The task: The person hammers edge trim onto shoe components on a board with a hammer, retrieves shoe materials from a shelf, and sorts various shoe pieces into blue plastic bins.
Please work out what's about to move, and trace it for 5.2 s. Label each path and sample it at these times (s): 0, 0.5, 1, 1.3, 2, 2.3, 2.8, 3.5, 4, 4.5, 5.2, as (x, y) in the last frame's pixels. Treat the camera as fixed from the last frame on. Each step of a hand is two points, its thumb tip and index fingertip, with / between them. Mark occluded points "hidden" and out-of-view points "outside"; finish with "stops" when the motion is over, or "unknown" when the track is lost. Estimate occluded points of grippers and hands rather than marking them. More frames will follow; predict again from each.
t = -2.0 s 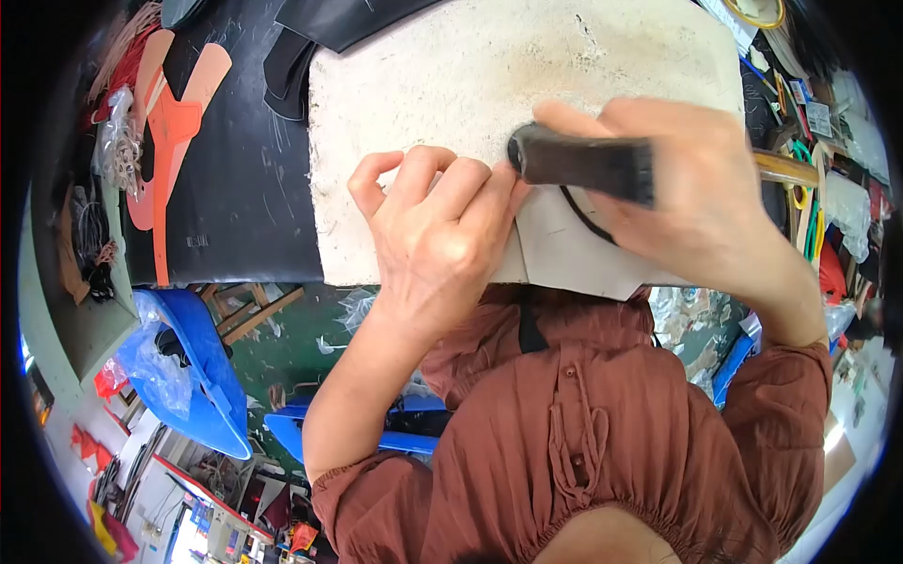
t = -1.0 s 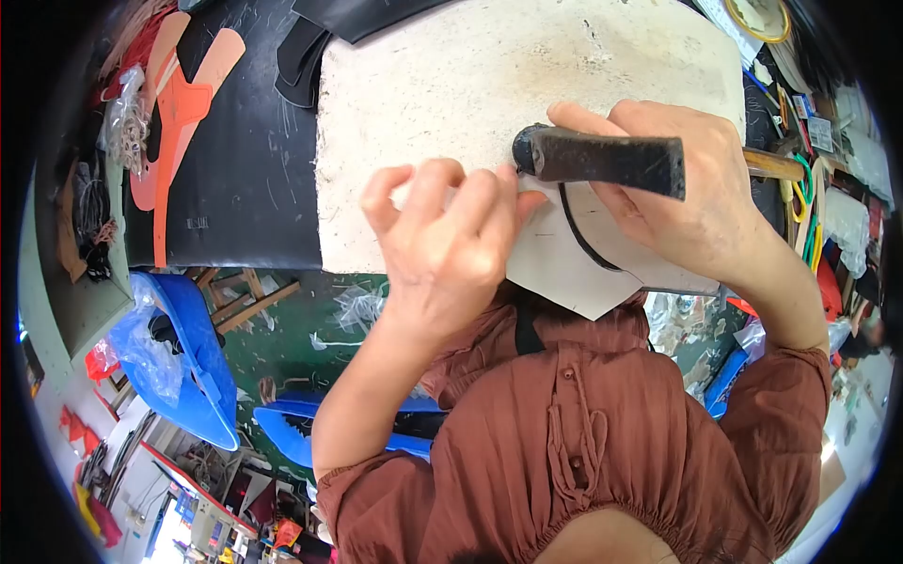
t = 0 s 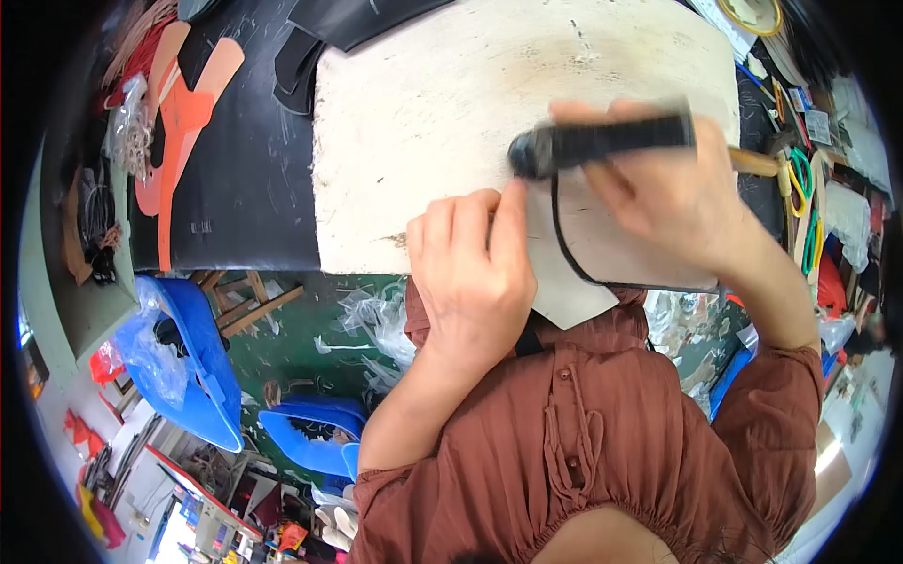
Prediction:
hammer with wooden handle: (621, 138) (652, 117) (624, 112) (609, 122) (565, 201) (728, 63) (767, 105) hidden hidden hidden hidden
black shoe piece with cream lining: (550, 265) (537, 234) (533, 243) (528, 242) (527, 265) (521, 140) outside outside stops
left hand: (506, 214)/(512, 190) (511, 180)/(542, 157) (476, 218)/(510, 187) (461, 230)/(490, 202) (479, 313)/(481, 256) (444, 206)/(439, 196) (346, 27)/(289, 15) (78, 246)/(77, 246) (77, 232)/(67, 239) (71, 264)/(69, 262) (70, 294)/(62, 272)
right hand: (594, 146)/(554, 103) (623, 132)/(622, 118) (603, 143)/(559, 95) (604, 135)/(558, 85) (555, 187)/(494, 150) (697, 71)/(704, 29) (747, 85)/(752, 50) (392, 178)/(335, 162) (402, 185)/(364, 157) (401, 183)/(355, 159) (376, 183)/(327, 162)

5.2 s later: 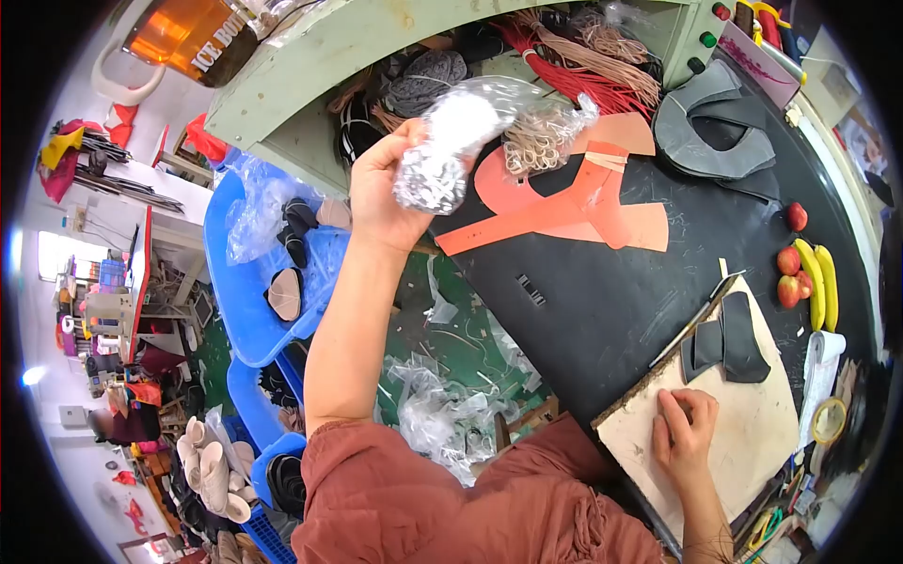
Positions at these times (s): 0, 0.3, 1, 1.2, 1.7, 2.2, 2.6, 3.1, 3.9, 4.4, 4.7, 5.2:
small clear bag of metal fittings: (449, 152) (536, 190) (585, 263) (453, 192) (359, 93) stops
bundle of red cords: (581, 85) (581, 85) (581, 85) (581, 85) (547, 86) (614, 154) stops
bundle of pale pink cords: (600, 65) (600, 65) (600, 65) (600, 65) (554, 70) (612, 132) stops
bundle of maroon cords: hidden hidden hidden hidden hidden (562, 48) (578, 84) (583, 92) stops
clear bag of tan cords: (610, 31) (610, 31) (610, 31) (610, 31) (605, 55) (668, 136) (662, 120) stops
bundle of orange T-strap pieces: (590, 206) (590, 206) (590, 206) (590, 206) (590, 206) (590, 206) (590, 206) (590, 206) (590, 206) (590, 206) (590, 206) (593, 270)
left hand: (399, 141)/(422, 115) (475, 168)/(496, 177) (577, 304)/(554, 227) (439, 188)/(418, 158) (365, 92)/(347, 77) (475, 74)/(476, 63) (498, 83)/(489, 68) (464, 209)/(458, 194) (475, 411)/(473, 403) (478, 464)/(484, 467) (485, 476)/(498, 471) (413, 395)/(411, 384)
right hand: (662, 421)/(665, 396) (661, 420)/(664, 397) (580, 320)/(593, 251) (539, 220)/(529, 154) (564, 110)/(553, 75) (606, 111)/(627, 108) (575, 72)/(574, 65) (541, 52)/(550, 24) (620, 81)/(579, 48) (537, 387)/(508, 338) (544, 381)/(518, 332) (602, 330)/(612, 311)

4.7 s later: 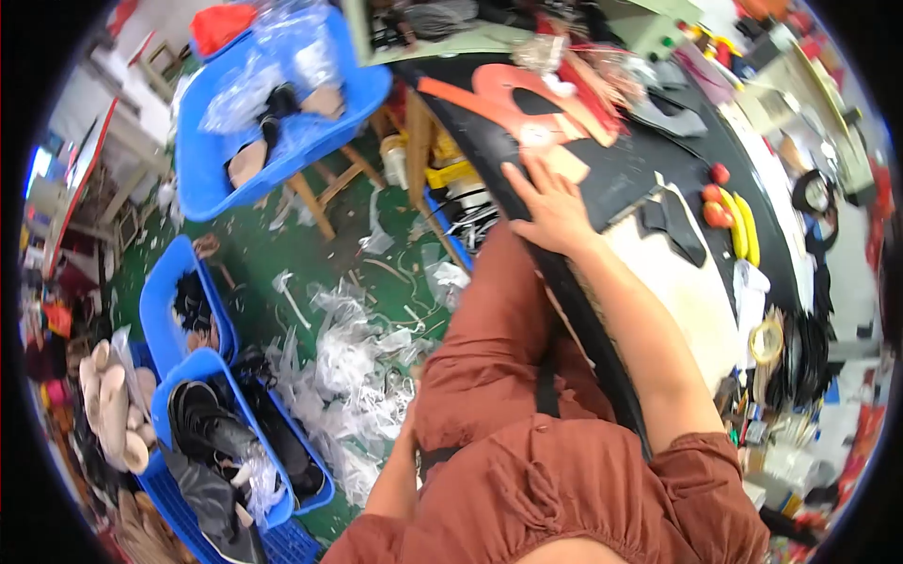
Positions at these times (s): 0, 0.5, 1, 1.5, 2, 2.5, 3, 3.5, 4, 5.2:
bundle of red cords: (590, 87) (590, 87) (590, 87) (590, 87) (590, 87) (577, 68) (570, 69) (570, 69) (570, 69) hidden
bundle of maroon cords: (572, 45) (572, 45) (572, 45) (572, 45) (572, 45) (610, 76) (594, 49) (576, 22) hidden hidden
bundle of dark blue cords: (604, 29) (604, 29) (604, 29) (590, 27) (574, 26) (580, 22) (587, 18) (587, 18) (587, 18) hidden
clear bag of beige loops: (543, 56) (543, 56) (543, 56) (553, 77) (543, 85) (543, 85) (543, 85) (543, 85) (543, 85) hidden
bundle of orange T-strap pieces: (529, 130) (564, 149) (571, 160) (571, 160) (571, 160) (571, 160) (571, 160) (571, 160) (571, 160) hidden
bundle of grey patterned fabric pieces: (440, 17) (440, 17) (440, 17) (440, 17) (440, 17) (440, 17) (449, 21) (461, 28) (482, 19) hidden
left hand: (423, 389)/(434, 390) (375, 251)/(373, 244) (502, 54)/(506, 44) (538, 76)/(549, 59) outside outside (452, 36)/(447, 4) (459, 50)/(456, 13) (484, 46)/(476, 8) (348, 470)/(360, 471)
right hand: (520, 225)/(509, 165) (577, 170)/(583, 162) (572, 34)/(577, 12) (586, 33)/(598, 21) (566, 44)/(571, 41) (600, 30)/(605, 19) (532, 31)/(523, 19) (504, 20)/(502, 1) (488, 2)/outside (216, 266)/(212, 262)

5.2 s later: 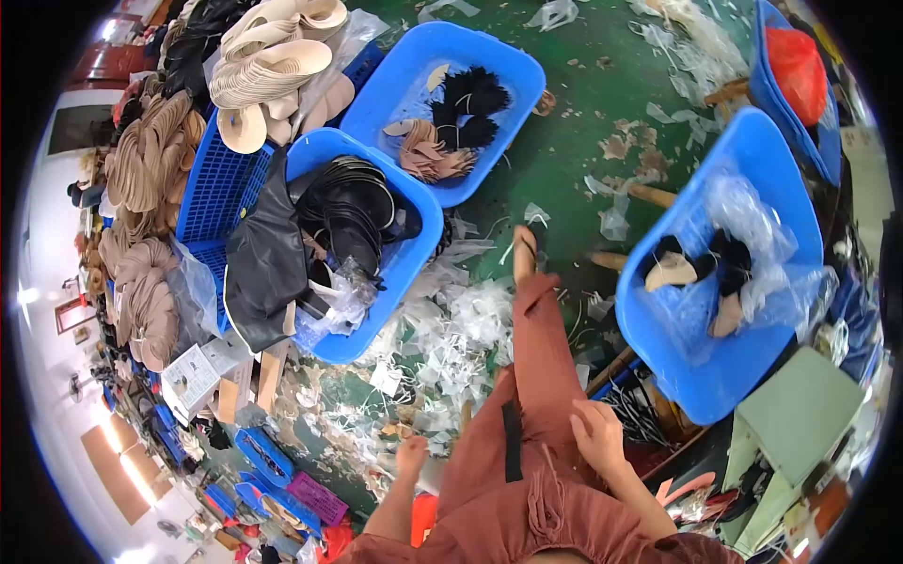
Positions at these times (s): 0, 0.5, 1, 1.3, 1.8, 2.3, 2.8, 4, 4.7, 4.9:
blue plastic bin: (444, 113) (444, 113) (444, 113) (444, 113) (444, 113) (465, 103) (489, 100) (598, 122) stops
tied bundle of tan pointed pieces: (430, 152) (430, 152) (425, 141) (455, 90) (429, 145) (429, 145) (429, 145) hidden hidden hidden
clear bag of pink and black pieces: hidden hidden hidden hidden hidden hidden hidden (437, 144) (429, 127) (440, 158)
left hand: (423, 439)/(424, 441) (436, 215)/(438, 215) (455, 200)/(459, 200) (462, 202)/(466, 203) (459, 200)/(463, 204) (435, 170)/(456, 197) (484, 168)/(482, 165) (456, 158)/(438, 157) (452, 138)/(435, 132) (435, 178)/(435, 183)
right hand: (575, 418)/(577, 402) (479, 167)/(481, 163) (434, 135)/(428, 125) (439, 80)/(441, 71) (486, 143)/(506, 132) (484, 137)/(497, 131) (564, 137)/(567, 137) (611, 185)/(613, 189) (605, 164)/(601, 168) (610, 172)/(605, 175)

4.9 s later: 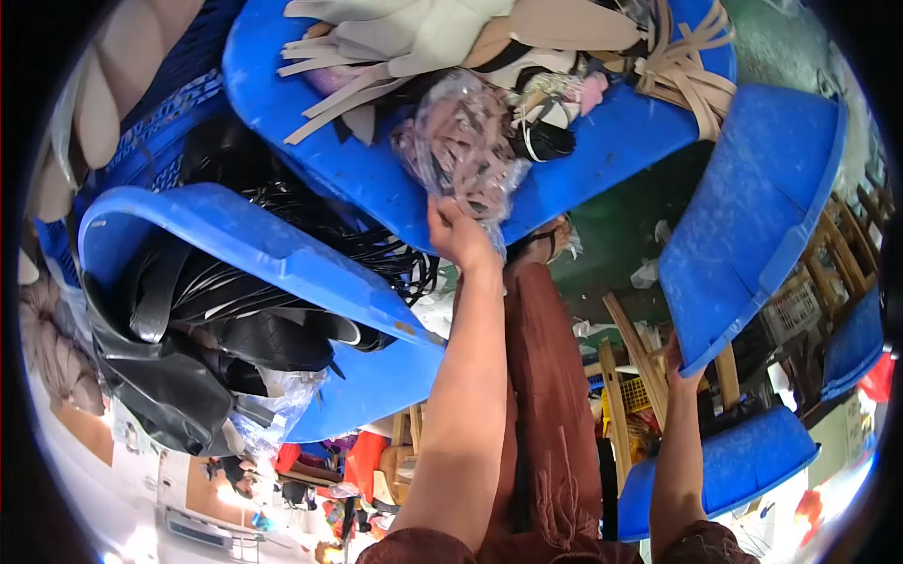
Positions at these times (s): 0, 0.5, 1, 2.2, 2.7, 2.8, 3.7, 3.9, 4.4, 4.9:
blue plastic bin: (751, 219) (740, 221) (722, 203) (760, 207) stops
clear bag of pink and black pieces: (463, 144) (455, 137) (480, 157) (480, 157) (480, 157) (480, 157) (480, 157) (480, 157) (480, 157) (482, 117)
bundle of off-white strap pieces: (395, 35) (395, 35) (395, 35) (396, 168) (425, 122) (430, 118) (488, 4) outside (556, 50) outside
bunch of tan perforated uppers and straps: (571, 25) (571, 25) (571, 25) (520, 153) (591, 107) (593, 104) outside outside outside outside
left hand: (440, 198)/(435, 191) (397, 185)/(405, 176) (495, 95)/(463, 55) (513, 184)/(528, 143) (552, 163)/(575, 117) (558, 157)/(579, 111) (377, 31)/(347, 49) (547, 33)/outside (382, 58)/(370, 87) (616, 43)/(579, 30)
right hand: (709, 334)/(701, 320) (695, 334)/(687, 321) (680, 307)/(676, 306) (568, 209)/(570, 197) (646, 152)/(652, 142) (645, 152)/(656, 137) (622, 30)/(640, 18) (647, 18)/(643, 17) (659, 19)/(670, 8) (671, 35)/(662, 19)

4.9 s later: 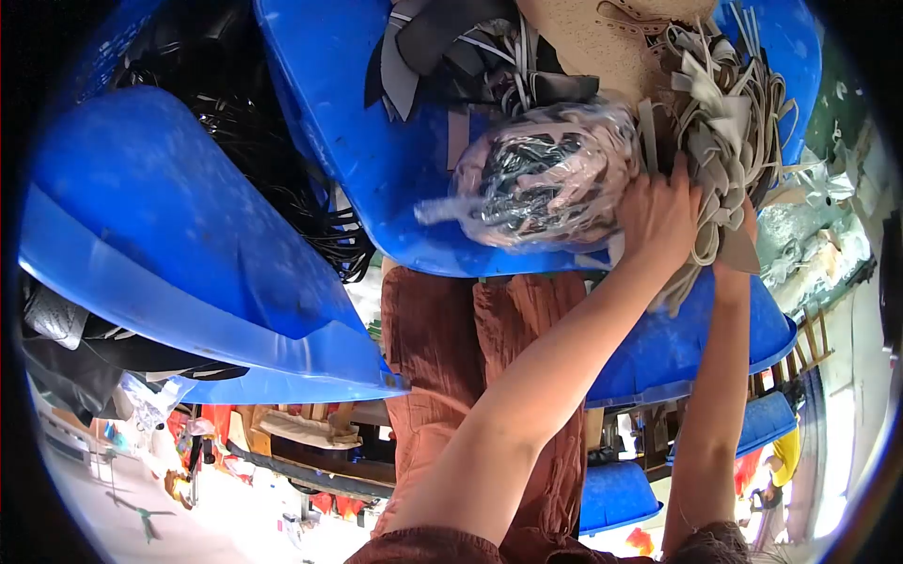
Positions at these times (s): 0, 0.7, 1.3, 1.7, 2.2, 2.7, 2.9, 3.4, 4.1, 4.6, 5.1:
blue plastic bin: (691, 345) (691, 345) (691, 345) (691, 345) (692, 321) (630, 265) (667, 313) (707, 457) (713, 475) (721, 390) (647, 492)
tied bundle of tan pointed pieces: hidden hidden hidden hidden hidden (663, 314) (663, 314) (663, 314) (515, 413) (588, 260) (588, 260)
clear bag of pink and black pieces: (543, 176) (522, 161) (572, 360) (499, 306) (538, 170) (632, 310) (632, 310) hidden hidden hidden hidden
bundle of off-white strap pieces: (720, 141) (658, 176) (747, 204) (715, 214) (642, 122) (642, 122) (642, 122) hidden hidden hidden hidden
bunch of tan perforated uppers and straps: (628, 42) (600, 59) hidden hidden hidden hidden hidden hidden hidden hidden hidden
left hand: (694, 192)/(672, 152) (484, 124)/(441, 122) (562, 419)/(575, 400) (503, 359)/(469, 335) (590, 88)/(573, 61) (669, 394)/(697, 340) (676, 390)/(681, 365) (504, 548)/(532, 499) (391, 558)/(391, 501) (449, 410)/(419, 371) (402, 510)/(405, 487)
right hand: (725, 198)/(726, 175) (712, 221)/(753, 229) (780, 166)/(793, 156) (758, 170)/(799, 153) (647, 377)/(671, 375) (567, 367)/(556, 352) (584, 395)/(582, 376) (642, 455)/(658, 436) outside (531, 525)/(539, 513) (452, 555)/(456, 546)

